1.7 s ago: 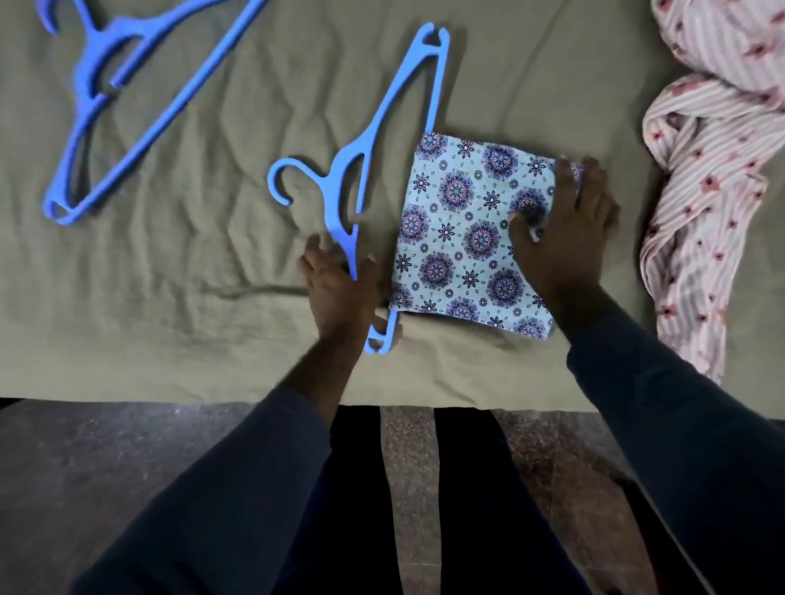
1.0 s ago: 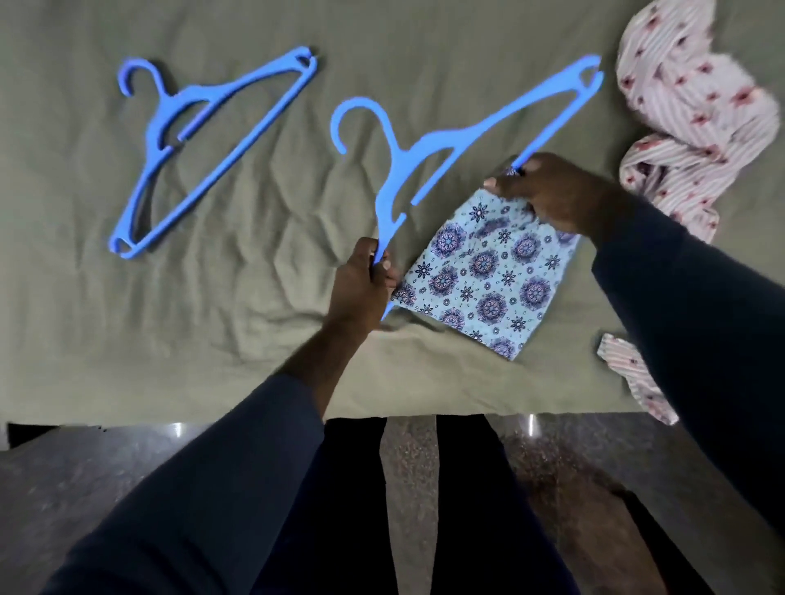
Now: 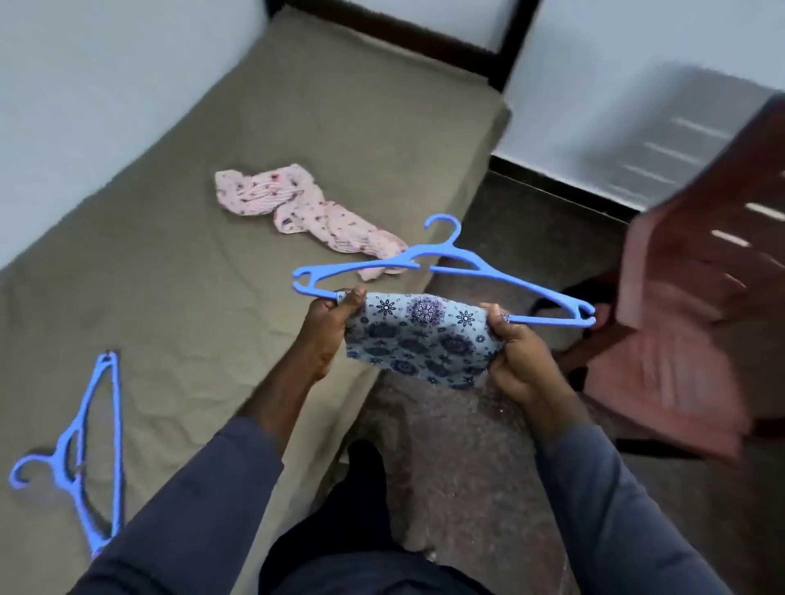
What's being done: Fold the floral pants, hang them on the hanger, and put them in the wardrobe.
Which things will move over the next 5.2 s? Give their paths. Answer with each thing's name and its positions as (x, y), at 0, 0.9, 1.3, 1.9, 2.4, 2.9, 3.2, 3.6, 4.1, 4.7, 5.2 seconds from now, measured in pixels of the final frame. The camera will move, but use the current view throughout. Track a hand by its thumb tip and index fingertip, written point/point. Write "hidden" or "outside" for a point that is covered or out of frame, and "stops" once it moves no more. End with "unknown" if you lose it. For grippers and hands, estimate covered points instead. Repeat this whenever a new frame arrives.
blue plastic hanger: (439, 255) outside hidden hidden hidden hidden hidden hidden hidden hidden hidden
blue floral pants: (421, 339) outside outside hidden hidden hidden hidden hidden hidden hidden hidden
left hand: (365, 292)/(372, 304) outside outside unknown
right hand: (488, 309)/(478, 309) outside unknown

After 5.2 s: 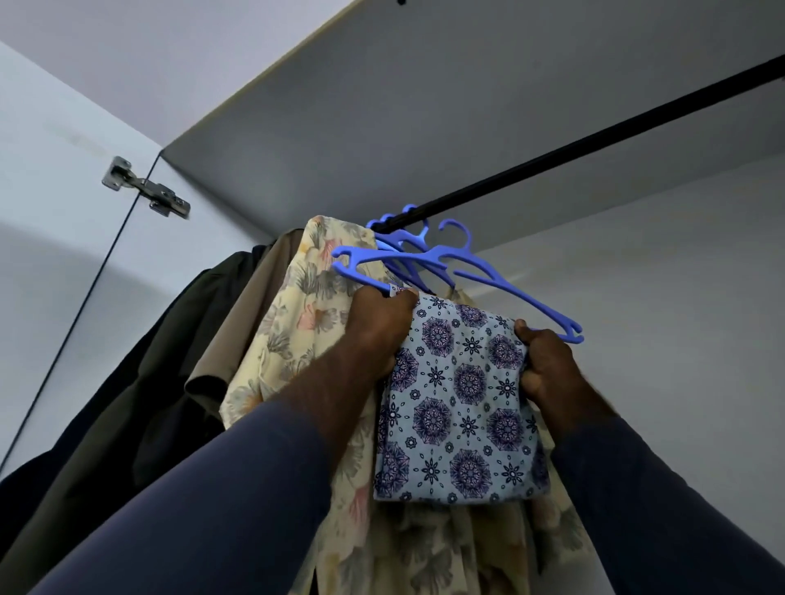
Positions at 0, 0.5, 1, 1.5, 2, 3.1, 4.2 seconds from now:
blue plastic hanger: (448, 259) (460, 253) (448, 234) (433, 239) (440, 233) (427, 248) hidden
blue floral pants: (460, 402) (463, 366) (439, 336) (429, 355) (443, 360) (437, 350) hidden
left hand: (414, 295)/(411, 301) (429, 268)/(429, 268) (419, 241)/(414, 240) (409, 251)/(409, 262) (419, 249)/(421, 256) (425, 380)/(408, 347) unknown
right hand: (507, 326)/(501, 329) (506, 307)/(501, 309) (489, 281)/(483, 290) (468, 295)/(470, 306) (475, 297)/(482, 304) (468, 382)/(454, 380) unknown

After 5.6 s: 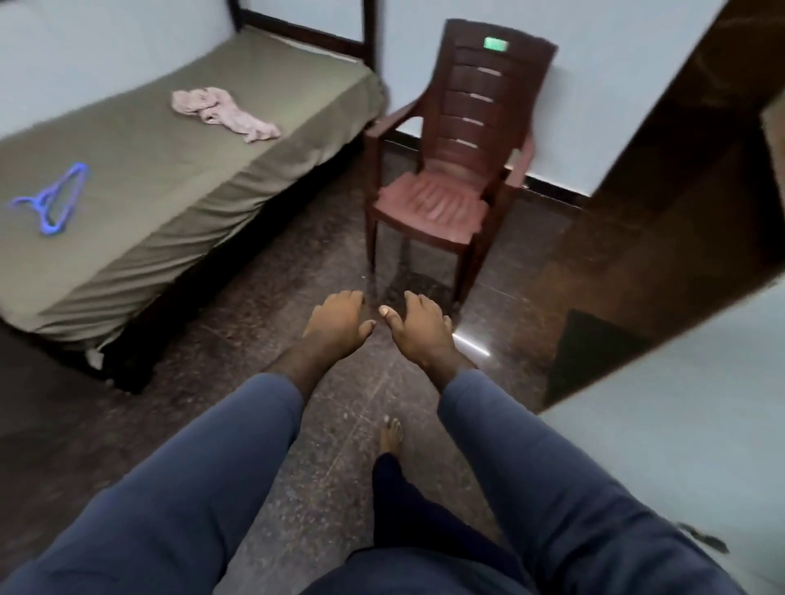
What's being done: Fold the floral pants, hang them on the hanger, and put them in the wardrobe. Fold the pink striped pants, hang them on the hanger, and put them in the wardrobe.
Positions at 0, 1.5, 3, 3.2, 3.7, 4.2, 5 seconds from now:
blue plastic hanger: (47, 200) (47, 200) (74, 191) stops
pink striped pants: (223, 113) (223, 113) (223, 113) (223, 113) (225, 113) (210, 121) (200, 138)
left hand: (373, 322)/(360, 304) (129, 118)/(117, 123) (113, 192)/(111, 196) (111, 195)/(104, 193) (211, 138)/(208, 137) (211, 119)/(211, 126) (173, 129)/(168, 137)
right hand: (384, 306)/(406, 296) (131, 98)/(143, 97) (130, 171)/(136, 171) (164, 149)/(170, 149) (221, 115)/(227, 106) (213, 134)/(213, 134) (181, 117)/(187, 122)

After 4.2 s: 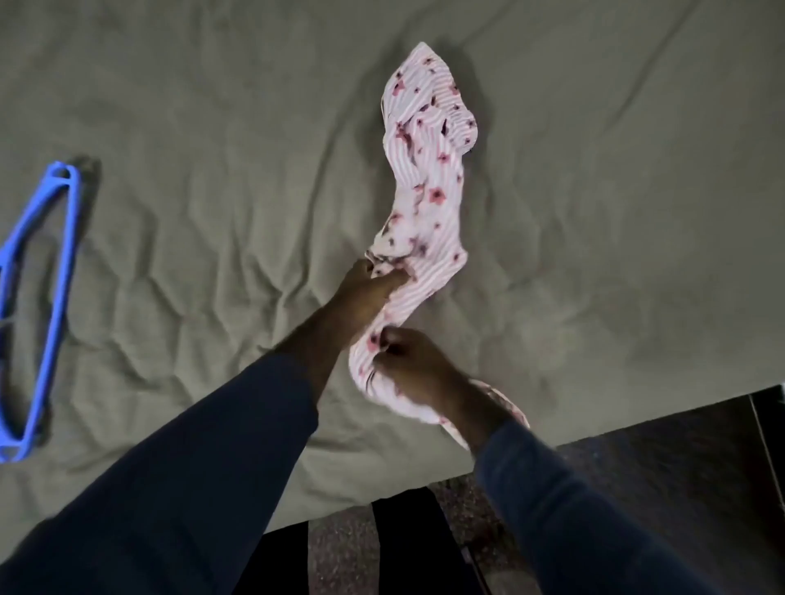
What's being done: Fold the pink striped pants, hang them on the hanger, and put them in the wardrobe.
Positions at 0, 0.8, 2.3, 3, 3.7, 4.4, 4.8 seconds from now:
pink striped pants: (415, 252) (345, 360) (122, 580) (205, 570) hidden hidden outside
left hand: (413, 277)/(404, 276) (276, 311)/(259, 305) unknown
right hand: (376, 359)/(374, 362) (311, 327)/(334, 294) unknown

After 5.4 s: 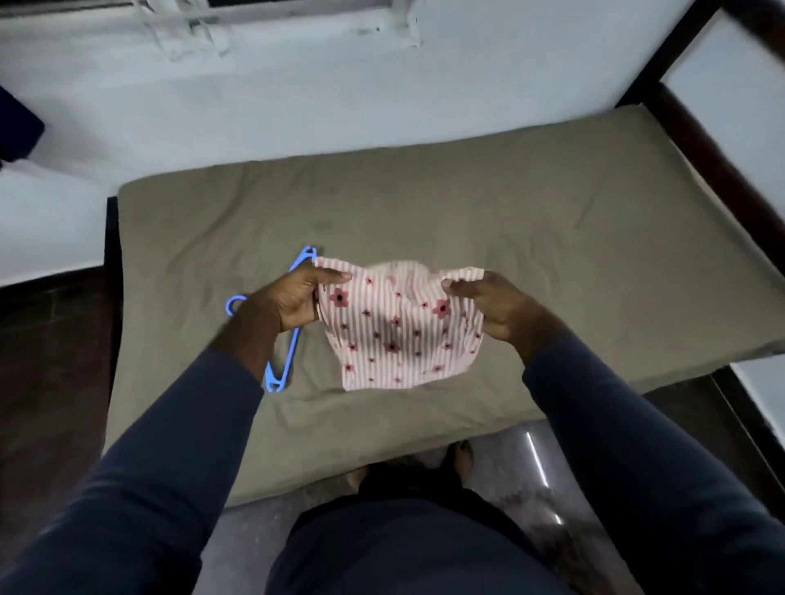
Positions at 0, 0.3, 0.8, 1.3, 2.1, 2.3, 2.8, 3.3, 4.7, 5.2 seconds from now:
pink striped pants: (397, 326) (407, 338) (424, 305) (511, 246) (473, 238) (384, 309) (386, 323) (391, 319) (391, 330) (389, 330)
left hand: (358, 290)/(363, 284) (355, 292)/(357, 287) (375, 265)/(381, 252) (463, 217)/(458, 205) (423, 262)/(423, 278) (330, 358)/(328, 372) (364, 379)/(357, 364) (368, 385)/(368, 381) (369, 379)/(365, 383) (364, 378)/(365, 378)
right hand: (441, 291)/(436, 290) (464, 308)/(462, 305) (492, 255)/(497, 229) (577, 201)/(574, 186) (429, 167)/(417, 158) (348, 294)/(349, 271) (436, 315)/(452, 303) (449, 308)/(465, 308) (485, 332)/(486, 322) (481, 343)/(490, 344)

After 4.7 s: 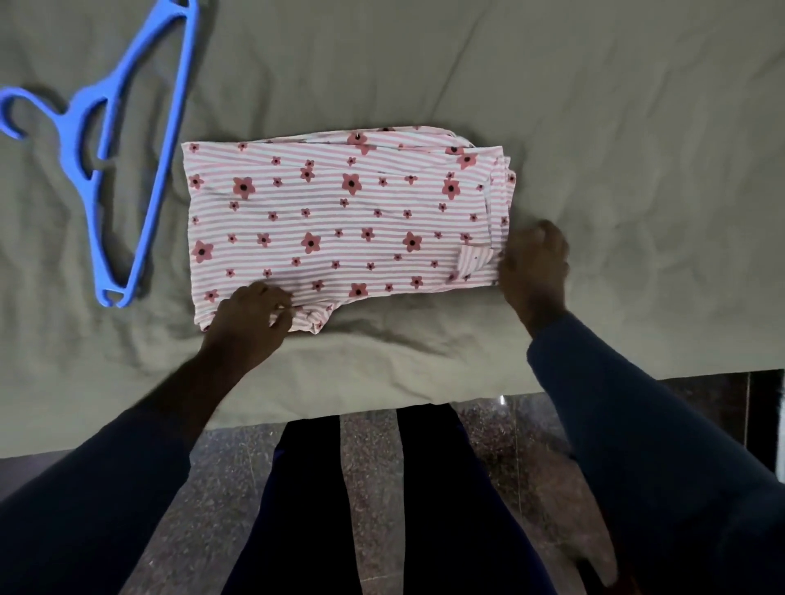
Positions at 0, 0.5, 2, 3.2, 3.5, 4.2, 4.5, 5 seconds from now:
blue plastic hanger: (83, 120) (83, 120) (112, 183) (161, 203) (155, 202) (251, 190) (279, 174) (308, 177)
pink striped pants: (346, 221) (341, 221) (324, 220) (320, 219) (313, 215) (390, 214) (405, 195) (440, 217)
left hand: (288, 312)/(283, 312) (282, 303)/(284, 303) (190, 303)/(184, 313) (200, 326)/(201, 328) (204, 323)/(205, 327) (289, 312)/(275, 314) (322, 300)/(311, 300) (344, 298)/(334, 300)
right hand: (512, 257)/(519, 236) (499, 281)/(512, 282) (212, 218)/(215, 216) (191, 230)/(224, 226) (183, 220)/(209, 228) (377, 204)/(377, 202) (442, 165)/(436, 166) (511, 201)/(511, 216)

